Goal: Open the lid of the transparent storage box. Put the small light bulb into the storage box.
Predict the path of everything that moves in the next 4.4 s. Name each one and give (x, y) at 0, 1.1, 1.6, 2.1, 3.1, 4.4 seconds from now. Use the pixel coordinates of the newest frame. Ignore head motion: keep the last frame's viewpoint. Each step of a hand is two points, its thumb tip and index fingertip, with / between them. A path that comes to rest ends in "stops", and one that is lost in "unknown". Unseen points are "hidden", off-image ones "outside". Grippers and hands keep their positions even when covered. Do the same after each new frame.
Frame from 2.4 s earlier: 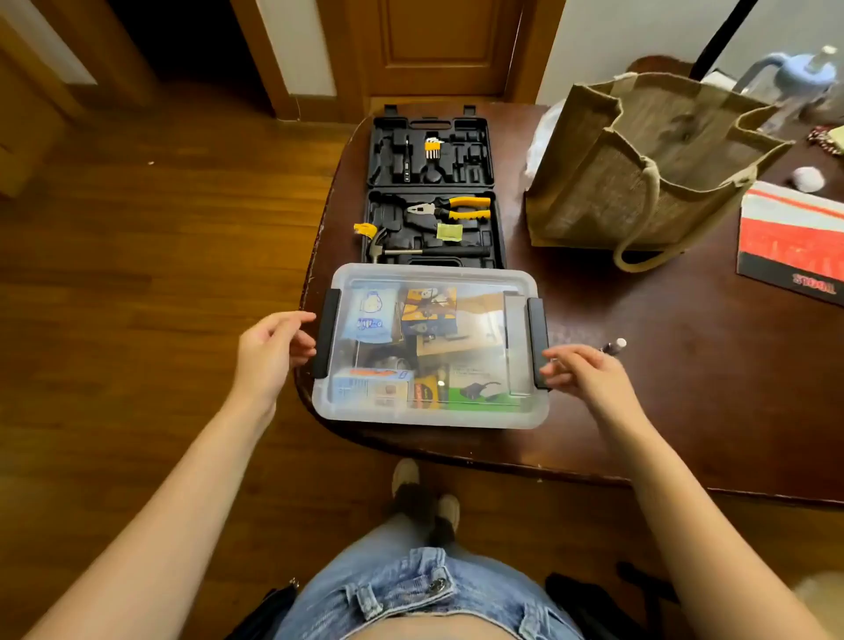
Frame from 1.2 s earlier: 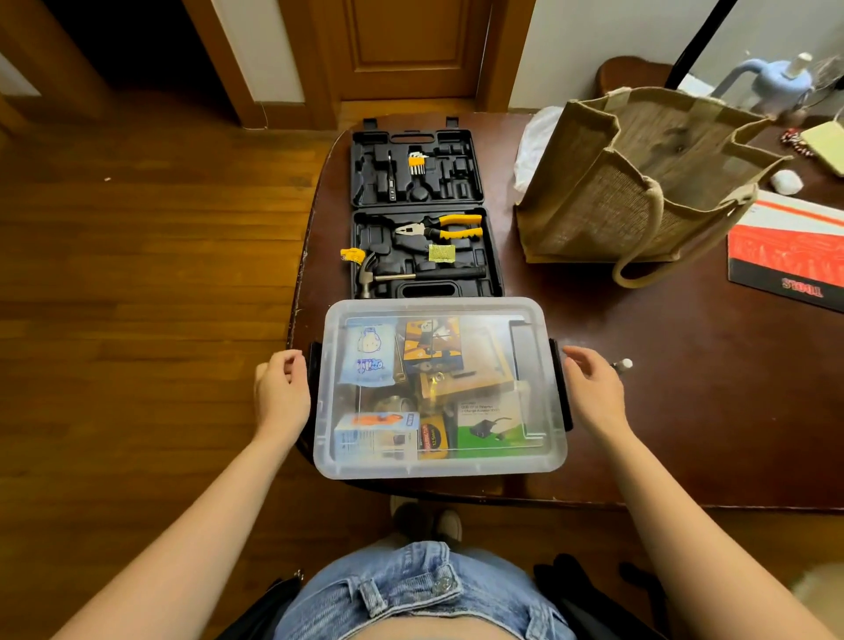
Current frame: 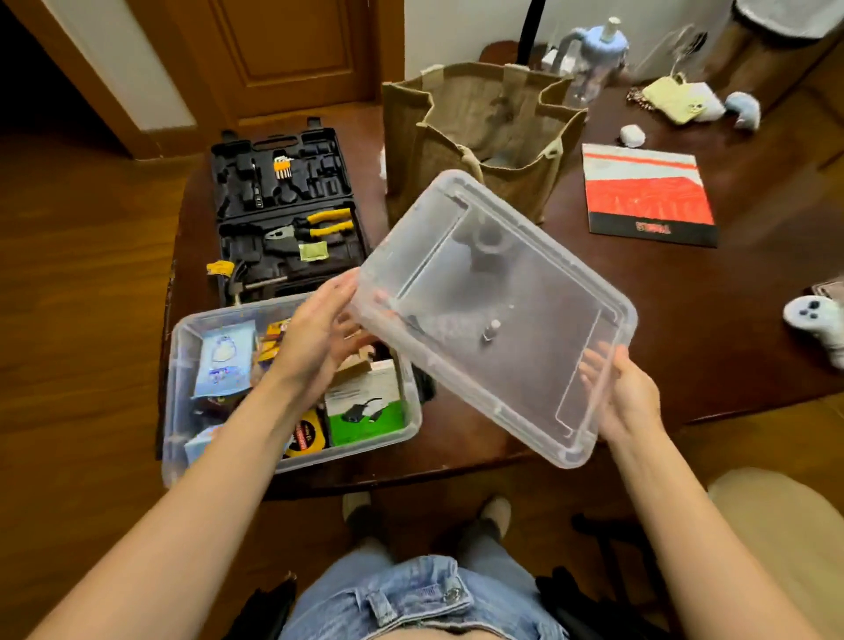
transparent plastic lid: (492, 318) (590, 352) stops
small light bulb: (491, 331) (491, 331) (491, 331) (491, 331) (386, 296) (349, 378)
wooden photo frame: (353, 362) (353, 362) (353, 362) (353, 362) (337, 358) (334, 382)
blue and orange panda box: (274, 343) (274, 343) (274, 343) (274, 343) hidden (293, 400)
left hand: (356, 281)/(372, 269) (560, 426)/(544, 412) (533, 398)/(541, 393) (338, 320)/(358, 311) (333, 330)/(343, 316) (317, 330)/(327, 335)
right hand: (614, 348)/(588, 343) (638, 422)/(634, 436) (592, 414)/(585, 423) (496, 332)/(505, 320) (390, 290)/(380, 291) (323, 360)/(330, 370)

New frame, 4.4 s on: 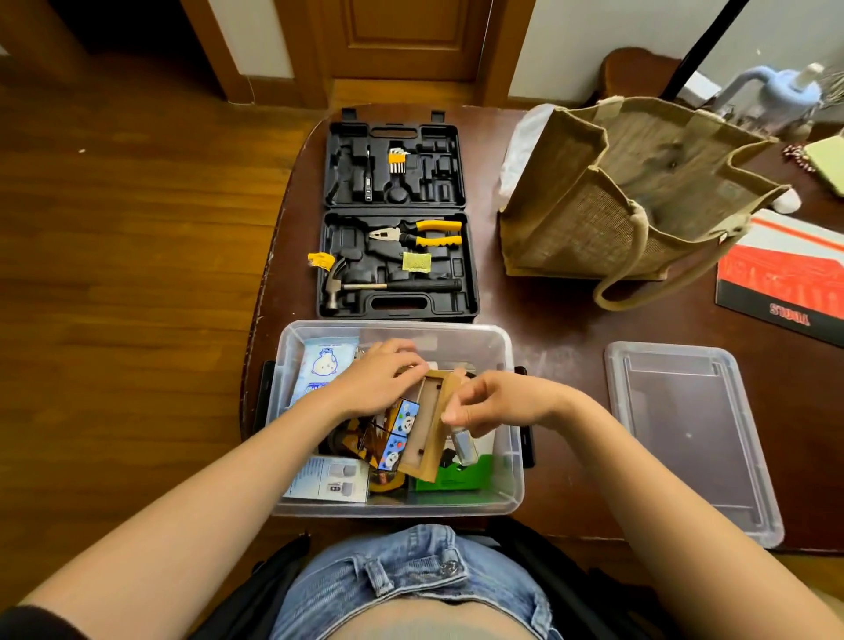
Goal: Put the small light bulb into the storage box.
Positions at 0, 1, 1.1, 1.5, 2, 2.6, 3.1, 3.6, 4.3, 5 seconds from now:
small light bulb: (463, 443) hidden hidden hidden (459, 368) (465, 375) (463, 382) (464, 378) (472, 371) (474, 372)
wooden photo frame: (429, 425) (441, 440) (441, 438) (440, 436) (436, 440) stops
left hand: (424, 367)/(428, 370) (445, 382)/(448, 403) (446, 381)/(453, 399) (443, 381)/(453, 400) (433, 366)/(448, 357) (446, 385)/(447, 391) (451, 384)/(454, 385) (449, 393)/(455, 388) (449, 379)/(475, 378) (453, 373)/(472, 375)
right hand: (439, 416)/(441, 427) (464, 380)/(467, 383) (465, 381)/(469, 382) (462, 377)/(467, 381) (448, 389)/(441, 378) (451, 388)/(448, 408) (446, 393)/(437, 408) (450, 388)/(476, 370) (461, 378)/(452, 379) (464, 369)/(455, 382)

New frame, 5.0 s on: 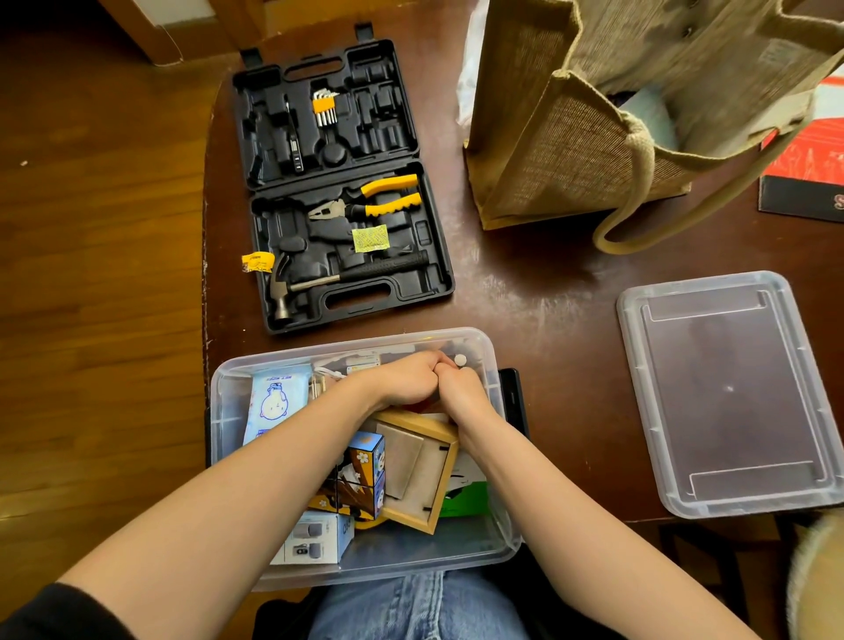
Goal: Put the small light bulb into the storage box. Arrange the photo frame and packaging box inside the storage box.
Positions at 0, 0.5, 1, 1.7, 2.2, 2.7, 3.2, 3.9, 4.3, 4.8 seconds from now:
wooden photo frame: (414, 470) (414, 470) (414, 470) (409, 468) (399, 482) (369, 507) (383, 529) stops
blue and orange panda box: (355, 475) (355, 475) (355, 475) (355, 475) (342, 477) (229, 474) (278, 513) (278, 553) stops
green and white Belkin box: (466, 491) (466, 491) (466, 491) (466, 491) (466, 491) (466, 491) (467, 486) (426, 429) (384, 386) (380, 394)
left hand: (430, 375)/(456, 368) (429, 377)/(456, 367) (430, 375)/(457, 364) (378, 373)/(388, 388) (343, 478)/(339, 445) (236, 453)/(245, 421) (311, 434)/(312, 441) (369, 445)/(363, 456) (353, 396)/(330, 330) (352, 403)/(335, 362)
right hand: (443, 365)/(439, 378) (433, 376)/(431, 377) (432, 371)/(428, 375) (412, 412)/(406, 407) (406, 441)/(410, 417) (395, 429)/(397, 439) (451, 464)/(412, 440) (440, 422)/(434, 413) (395, 389)/(381, 353) (406, 375)/(409, 356)

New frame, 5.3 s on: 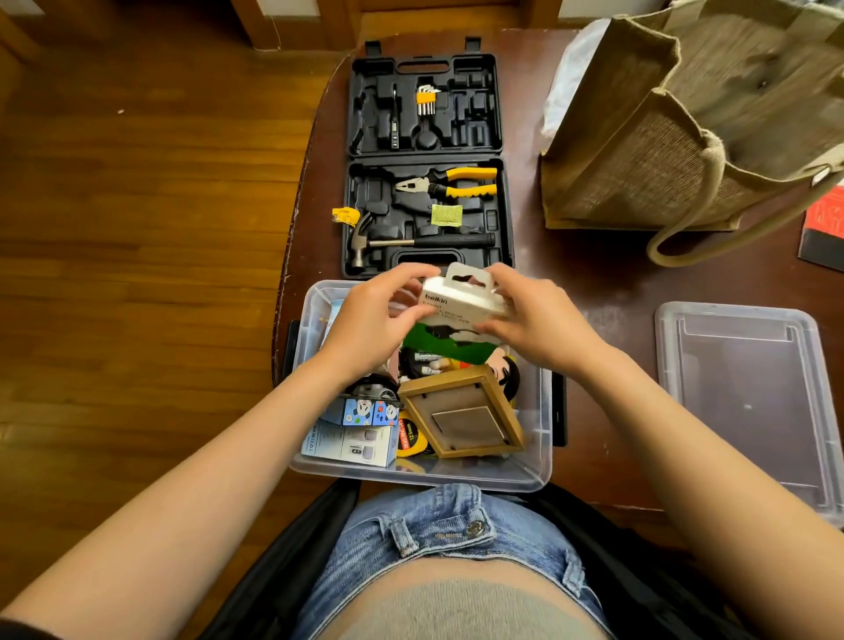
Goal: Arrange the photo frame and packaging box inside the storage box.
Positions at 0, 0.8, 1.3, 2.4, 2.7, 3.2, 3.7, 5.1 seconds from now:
green and white Belkin box: (458, 317) (474, 304) (468, 319) (471, 318) (473, 317) (473, 323) (473, 334) (473, 317)
left hand: (427, 306)/(437, 268) (440, 353)/(442, 346) (438, 365)/(443, 347) (446, 320)/(444, 328) (448, 320)/(449, 334) (441, 330)/(432, 333) (431, 342)/(440, 321) (439, 306)/(428, 310)
right hand: (476, 324)/(480, 288) (500, 312)/(499, 291) (505, 329)/(499, 307) (519, 325)/(509, 328) (517, 329)/(502, 301) (517, 326)/(508, 300) (467, 360)/(470, 340) (488, 338)/(481, 326)

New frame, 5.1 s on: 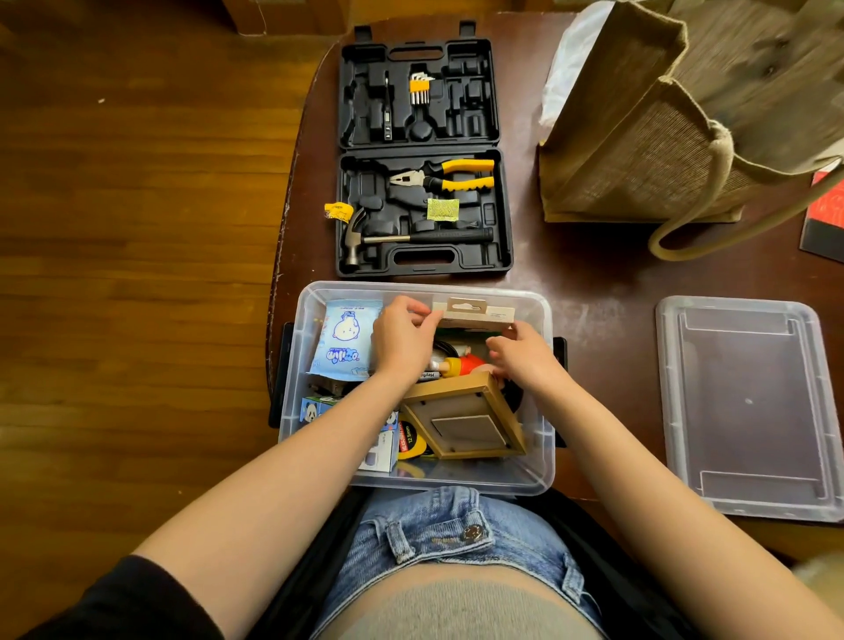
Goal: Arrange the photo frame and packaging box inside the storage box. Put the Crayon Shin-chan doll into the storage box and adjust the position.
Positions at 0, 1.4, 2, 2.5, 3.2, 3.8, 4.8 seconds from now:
wooden photo frame: (462, 417) (462, 417) (471, 424) (384, 378) (345, 346) (360, 355) (379, 334)
Crayon Shin-chan doll: (473, 367) (473, 367) (473, 367) (473, 367) (473, 367) (473, 367) (460, 391)
left hand: (437, 306)/(426, 310) (431, 336)/(445, 318) (467, 408)/(473, 386) (364, 318)/(377, 306) (311, 294)/(297, 279) (317, 323)/(314, 278) (424, 366)/(440, 349)
right hand: (488, 339)/(481, 328) (506, 326)/(484, 298) (504, 340)/(494, 322) (486, 326)/(482, 319) (498, 315)/(491, 305) (491, 330)/(484, 316) (462, 411)/(469, 364)

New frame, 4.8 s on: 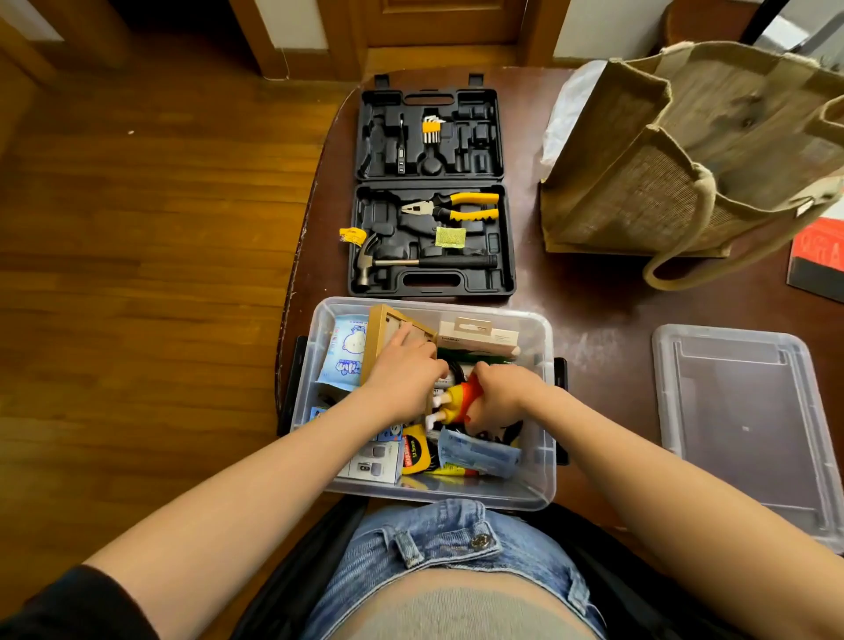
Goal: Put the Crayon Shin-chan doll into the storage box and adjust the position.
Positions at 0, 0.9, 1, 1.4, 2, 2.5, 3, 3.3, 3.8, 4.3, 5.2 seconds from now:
wooden photo frame: (393, 340) (389, 360) (389, 360) (389, 360) (389, 360) (389, 360) (389, 360) (389, 360) (389, 360) (389, 360) (386, 370)
Crayon Shin-chan doll: (466, 402) (481, 441) (483, 441) (482, 409) (389, 375) (341, 357) (343, 349) (339, 342) (339, 347) (333, 342) (465, 406)
left hand: (430, 381)/(445, 366) (463, 453)/(475, 417) (469, 461)/(475, 424) (479, 430)/(477, 392) (368, 390)/(393, 347) (331, 389)/(343, 339) (345, 378)/(342, 346) (339, 370)/(322, 333) (313, 368)/(318, 352) (315, 363)/(323, 355) (380, 394)/(375, 361)
right hand: (466, 427)/(473, 382) (503, 375)/(502, 393) (501, 378)/(500, 395) (500, 378)/(500, 394) (472, 379)/(477, 399) (477, 378)/(480, 390) (450, 388)/(465, 378) (453, 393)/(462, 371) (472, 396)/(477, 386) (396, 396)/(386, 370) (479, 400)/(493, 365)

